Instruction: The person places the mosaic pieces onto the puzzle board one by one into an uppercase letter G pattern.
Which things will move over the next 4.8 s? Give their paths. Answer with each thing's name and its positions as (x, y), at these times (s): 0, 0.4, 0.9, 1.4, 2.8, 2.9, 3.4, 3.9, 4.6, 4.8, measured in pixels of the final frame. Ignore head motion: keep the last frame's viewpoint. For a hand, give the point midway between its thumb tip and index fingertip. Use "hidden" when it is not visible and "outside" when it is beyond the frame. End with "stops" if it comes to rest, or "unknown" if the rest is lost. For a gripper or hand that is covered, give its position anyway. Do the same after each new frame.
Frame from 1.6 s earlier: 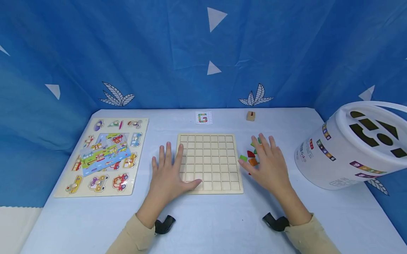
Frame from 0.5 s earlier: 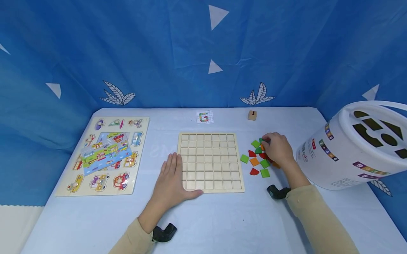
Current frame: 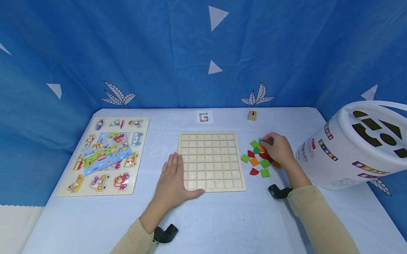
dark green quarter-circle tile: (261, 140) (261, 140) (255, 136) (226, 138) (215, 143) stops
orange square tile: (262, 148) (262, 148) (262, 148) (262, 148) hidden hidden (263, 150) (258, 144) (217, 141) (210, 142)
right hand: (263, 142) (262, 141) (255, 137) (226, 138) (250, 145) (258, 146) (265, 151) (260, 147) (217, 142) (210, 142)

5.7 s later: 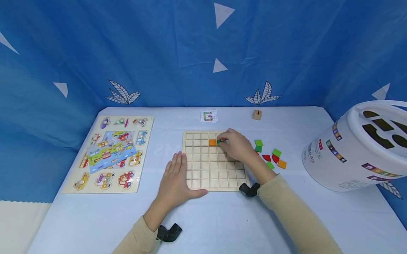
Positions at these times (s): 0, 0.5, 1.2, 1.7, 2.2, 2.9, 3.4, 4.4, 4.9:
light green square tile: (259, 143) (258, 142) (255, 141) (218, 139) (204, 142) stops
dark green quarter-circle tile: (258, 149) (258, 149) (258, 149) (258, 149) (258, 149) (258, 149) (258, 149) (257, 148) (230, 140)
right hand: (218, 142) (255, 141) (256, 141) (219, 138) (205, 142) (208, 143) (241, 143) (259, 149) (230, 139)

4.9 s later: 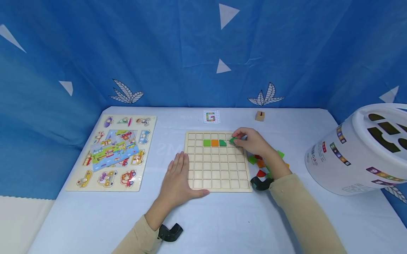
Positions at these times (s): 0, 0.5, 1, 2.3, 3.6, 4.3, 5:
dark green quarter-circle tile: (233, 141) (201, 142) stops
light green square tile: (280, 154) (280, 154) (280, 154) (279, 152) (263, 148) (207, 147) (197, 149)
right hand: (233, 140) (201, 142) (198, 143) (278, 155) (262, 148) (206, 146) (196, 150)

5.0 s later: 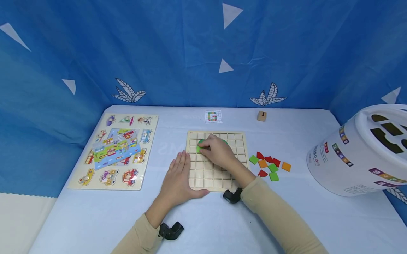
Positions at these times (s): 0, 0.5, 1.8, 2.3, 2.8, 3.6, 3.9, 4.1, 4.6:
orange square tile: (263, 164) (263, 164) (263, 163) (243, 156) (214, 155) (200, 156) stops
right hand: (198, 149) (217, 153) (264, 165) (242, 156) (212, 156) (199, 157) (199, 159) (201, 162) (236, 154)

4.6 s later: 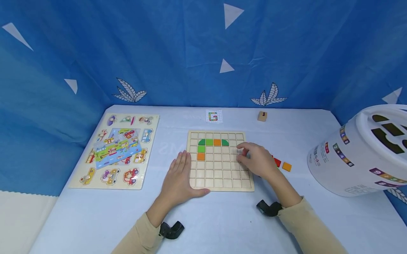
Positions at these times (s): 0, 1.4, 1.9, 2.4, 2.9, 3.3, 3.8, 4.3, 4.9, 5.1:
light green square tile: hidden (230, 154) (209, 157) (202, 162) stops
right hand: (236, 154) (229, 155) (208, 159) (200, 164) (199, 166) (209, 164) (257, 153) (260, 158) (254, 155) (249, 154)

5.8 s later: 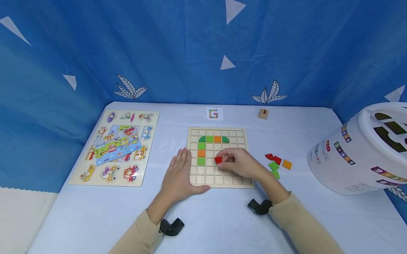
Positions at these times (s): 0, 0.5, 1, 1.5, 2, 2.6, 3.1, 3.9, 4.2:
red quarter-circle tile: (218, 160) (203, 167) (202, 168) stops
light green square tile: (273, 166) (273, 166) (273, 166) (273, 166) (273, 166) (273, 166) (274, 166) (274, 163) (265, 157)
right hand: (217, 164) (201, 172) (199, 173) (199, 174) (207, 171) (262, 168) (272, 169) (271, 166) (260, 160)

